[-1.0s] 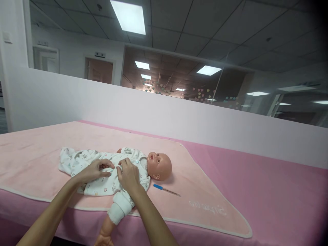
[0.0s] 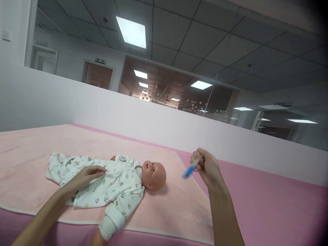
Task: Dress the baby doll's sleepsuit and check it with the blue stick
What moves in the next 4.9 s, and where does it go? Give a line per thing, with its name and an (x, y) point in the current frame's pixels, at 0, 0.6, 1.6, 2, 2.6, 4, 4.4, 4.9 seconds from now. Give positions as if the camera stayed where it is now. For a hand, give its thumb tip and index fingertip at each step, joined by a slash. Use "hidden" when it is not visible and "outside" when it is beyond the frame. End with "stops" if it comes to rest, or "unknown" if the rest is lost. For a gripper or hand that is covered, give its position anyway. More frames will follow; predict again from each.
blue-capped thermometer stick: (193, 166) (194, 121) (175, 164) (159, 200) stops
left hand: (106, 172)/(107, 172) (105, 171)/(108, 171) (108, 171)/(109, 174) (136, 169)/(136, 171) (130, 172)/(134, 168) (130, 166)/(133, 166) (131, 168)/(131, 170) (119, 173)/(120, 174)
right hand: (196, 148)/(201, 162) (182, 128)/(188, 137) (190, 160)/(193, 176) (174, 191)/(174, 202) (133, 167)/(129, 164) (132, 171)/(129, 164) (133, 169)/(132, 163) (137, 170)/(133, 164)

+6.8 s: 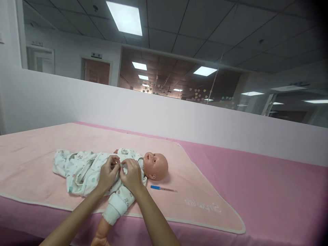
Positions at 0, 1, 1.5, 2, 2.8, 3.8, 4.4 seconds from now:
white patterned baby sleepsuit: (96, 175) (96, 174) (97, 176) (97, 174) (108, 179) (106, 176) (107, 176)
left hand: (119, 163)/(119, 159) (118, 164)/(118, 160) (106, 167)/(107, 169) (109, 167)/(111, 170) (108, 159)/(109, 166) (133, 150)/(131, 156) (126, 151)/(130, 150)
right hand: (123, 167)/(121, 164) (124, 165)/(121, 166) (123, 168)/(119, 168) (111, 171)/(109, 170) (133, 181)/(130, 172) (141, 155)/(138, 154) (135, 156)/(133, 157)

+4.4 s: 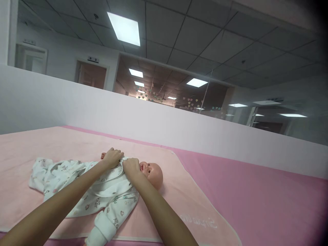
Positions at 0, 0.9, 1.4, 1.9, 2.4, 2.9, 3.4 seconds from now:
right hand: (128, 165)/(126, 167) (122, 171)/(117, 170) (150, 165)/(146, 166) (153, 163)/(153, 161) (155, 164)/(153, 163) (159, 165)/(149, 166) (164, 165)/(164, 161)

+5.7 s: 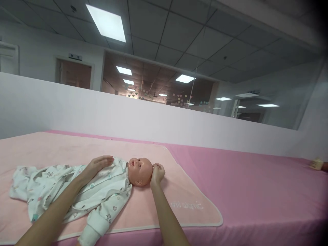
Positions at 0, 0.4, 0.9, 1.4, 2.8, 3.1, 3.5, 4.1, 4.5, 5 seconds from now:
blue-capped thermometer stick: hidden hidden hidden (109, 147) (146, 192) stops
left hand: (110, 161)/(115, 159) (112, 158)/(113, 162) (108, 155)/(112, 156) (112, 161)/(115, 161) (115, 166)/(118, 164) (117, 166)/(120, 167) (117, 170)/(119, 172) (117, 170)/(118, 173) (117, 173)/(120, 172) (115, 171)/(117, 173)

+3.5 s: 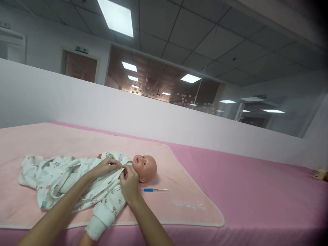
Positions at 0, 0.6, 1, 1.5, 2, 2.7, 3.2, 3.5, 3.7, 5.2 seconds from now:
left hand: (122, 166)/(123, 168) (121, 166)/(122, 168) (121, 169)/(125, 168) (119, 166)/(121, 169) (120, 163)/(122, 163) (112, 170)/(113, 167) (110, 166)/(110, 161) (110, 167)/(111, 164) (110, 168)/(111, 164) (112, 172)/(116, 164)
right hand: (125, 172)/(120, 168) (124, 169)/(121, 166) (124, 169)/(121, 167) (124, 168)/(122, 168) (125, 168)/(122, 169) (120, 168)/(116, 163) (114, 175)/(110, 170) (114, 170)/(111, 170) stops

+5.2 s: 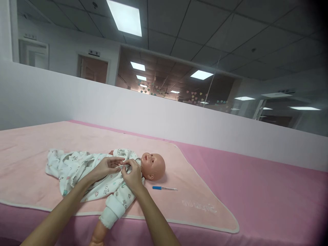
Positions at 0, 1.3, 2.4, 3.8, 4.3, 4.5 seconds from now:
left hand: (122, 168)/(125, 160) (123, 168)/(122, 163) (119, 167)/(122, 162) (107, 173)/(108, 172) (104, 170)/(106, 168) (105, 171)/(108, 171)
right hand: (126, 167)/(123, 165) (126, 165)/(123, 165) (126, 165)/(124, 162) (110, 168)/(109, 169) stops

